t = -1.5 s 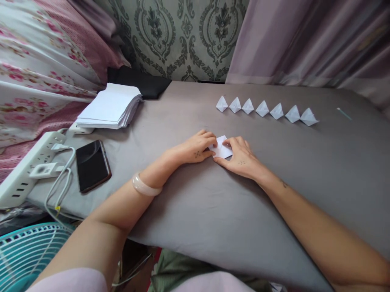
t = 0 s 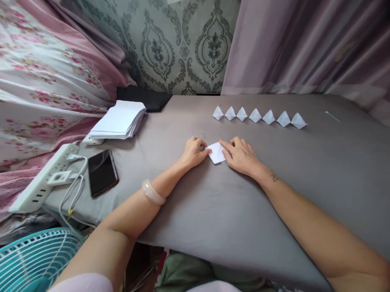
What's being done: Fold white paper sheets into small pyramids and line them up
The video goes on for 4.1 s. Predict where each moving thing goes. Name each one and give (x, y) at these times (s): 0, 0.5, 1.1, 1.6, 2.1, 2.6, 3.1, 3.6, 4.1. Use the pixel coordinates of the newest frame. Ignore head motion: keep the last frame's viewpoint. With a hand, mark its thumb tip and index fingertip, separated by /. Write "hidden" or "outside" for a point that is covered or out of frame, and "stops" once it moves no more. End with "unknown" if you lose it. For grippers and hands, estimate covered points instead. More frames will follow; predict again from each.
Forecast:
left hand: (210, 151)/(207, 147) (207, 144)/(204, 144) (205, 157)/(210, 151) (206, 147)/(204, 151) (204, 146)/(202, 149) (203, 149)/(214, 143) (205, 147)/(204, 145) (209, 148)/(207, 149) (214, 146)/(213, 140)
right hand: (224, 151)/(220, 142) (235, 143)/(225, 136) (226, 159)/(215, 151) (224, 146)/(222, 150) (224, 145)/(228, 150) (225, 146)/(226, 146) (226, 149)/(216, 147) (220, 147)/(219, 147) (222, 140)/(221, 138)

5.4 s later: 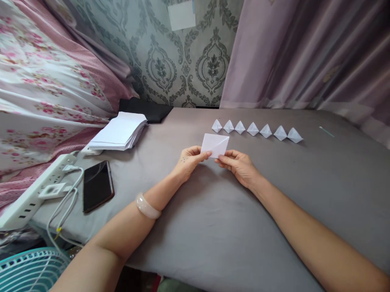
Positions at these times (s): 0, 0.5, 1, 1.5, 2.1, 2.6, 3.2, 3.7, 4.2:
folded white paper: (215, 146) (216, 154) (214, 160) (214, 159) (213, 159) (213, 159) (215, 159) (215, 159) (210, 159)
left hand: (212, 152)/(208, 156) (207, 153)/(208, 154) (205, 163)/(207, 163) (205, 161)/(203, 163) (205, 160)/(202, 163) (204, 160)/(201, 163) (204, 161)/(216, 158) (204, 161)/(214, 158) (199, 162)/(200, 156)
right hand: (218, 156)/(222, 155) (227, 154)/(221, 154) (225, 162)/(220, 163) (223, 160)/(225, 164) (222, 159)/(226, 164) (223, 158)/(227, 165) (224, 159)/(229, 162) (223, 166)/(215, 164) (216, 170)/(213, 162)

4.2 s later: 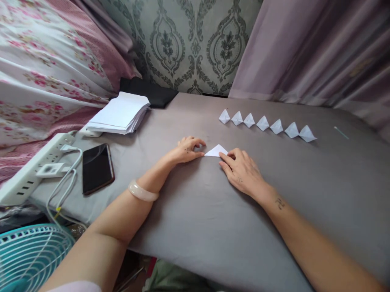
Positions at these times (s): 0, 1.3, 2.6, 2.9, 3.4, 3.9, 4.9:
folded white paper: (216, 152) (226, 153) (224, 145) (222, 146) (228, 151) (228, 156) (226, 148)
left hand: (204, 153)/(206, 147) (224, 159)/(221, 149) (220, 148)/(218, 147) (220, 147)/(217, 146) (226, 144)/(228, 148) (228, 153)/(226, 158) (227, 153)/(220, 148)
right hand: (222, 163)/(219, 155) (232, 152)/(230, 150) (234, 149)/(228, 143) (231, 150)/(226, 148) (232, 150)/(226, 153) (234, 157)/(231, 162) (229, 151)/(231, 150)

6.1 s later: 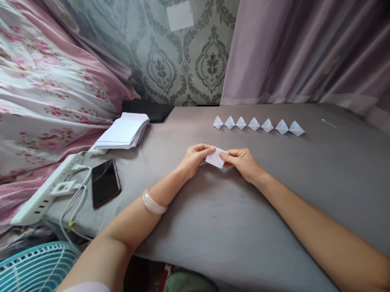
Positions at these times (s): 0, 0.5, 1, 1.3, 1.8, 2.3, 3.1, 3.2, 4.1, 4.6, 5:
folded white paper: (216, 157) (218, 156) (226, 160) (224, 164) (221, 166) (220, 164) (221, 164) (221, 164) (222, 165) (219, 166) (218, 165)
left hand: (216, 148)/(213, 151) (216, 148)/(213, 151) (221, 155)/(215, 154) (221, 173)/(224, 163) (217, 170)/(220, 167) (218, 166)/(217, 168) (213, 160)/(212, 163) (213, 160)/(212, 163) (213, 159)/(223, 160) (213, 160)/(222, 160) (214, 160)/(212, 160)
right hand: (218, 154)/(217, 159) (216, 162)/(217, 161) (228, 151)/(226, 154) (222, 153)/(219, 157) (227, 159)/(220, 161) (224, 169)/(224, 169) (228, 162)/(232, 168) (228, 162)/(232, 168) (231, 162)/(234, 163) (225, 169)/(217, 162) (220, 165)/(219, 165)

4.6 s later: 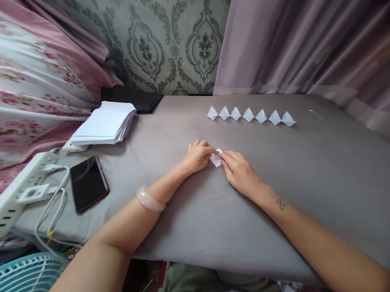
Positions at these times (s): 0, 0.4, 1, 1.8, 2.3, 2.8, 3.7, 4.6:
folded white paper: (216, 158) (215, 158) (217, 160) (223, 146) (220, 144) (218, 149) stops
left hand: (209, 153)/(218, 153) (210, 153)/(208, 153) (214, 157)/(210, 157) (222, 155)/(219, 148) (218, 148)/(217, 147) (213, 151)/(214, 153) (209, 152)/(207, 155) (209, 151)/(217, 150)
right hand: (223, 162)/(215, 155) (218, 157)/(215, 157) (219, 154)/(216, 147) (225, 150)/(224, 147) (222, 150)/(223, 146) (226, 151)/(222, 152) (221, 150)/(224, 155) (222, 150)/(228, 153)

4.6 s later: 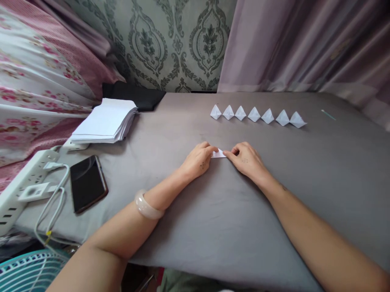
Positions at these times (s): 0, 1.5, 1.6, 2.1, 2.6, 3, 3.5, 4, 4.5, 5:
folded white paper: (219, 153) (217, 153) (218, 153) (219, 150) (222, 146) (223, 154) (225, 155) (217, 142) (216, 141) (214, 144)
left hand: (211, 153)/(220, 152) (213, 157)/(212, 155) (213, 157)/(212, 155) (215, 155)/(213, 154) (220, 153)/(215, 139) (226, 154)/(221, 152) (226, 156)/(222, 156) (217, 145)/(215, 146) (215, 145)/(214, 145) (213, 145)/(213, 146)
right hand: (225, 152)/(231, 156) (221, 154)/(220, 147) (221, 154)/(220, 146) (221, 154)/(220, 146) (226, 145)/(227, 137) (226, 145)/(227, 142) (226, 146)/(223, 140) (228, 146)/(222, 141) (221, 153)/(217, 140) (221, 151)/(215, 147)

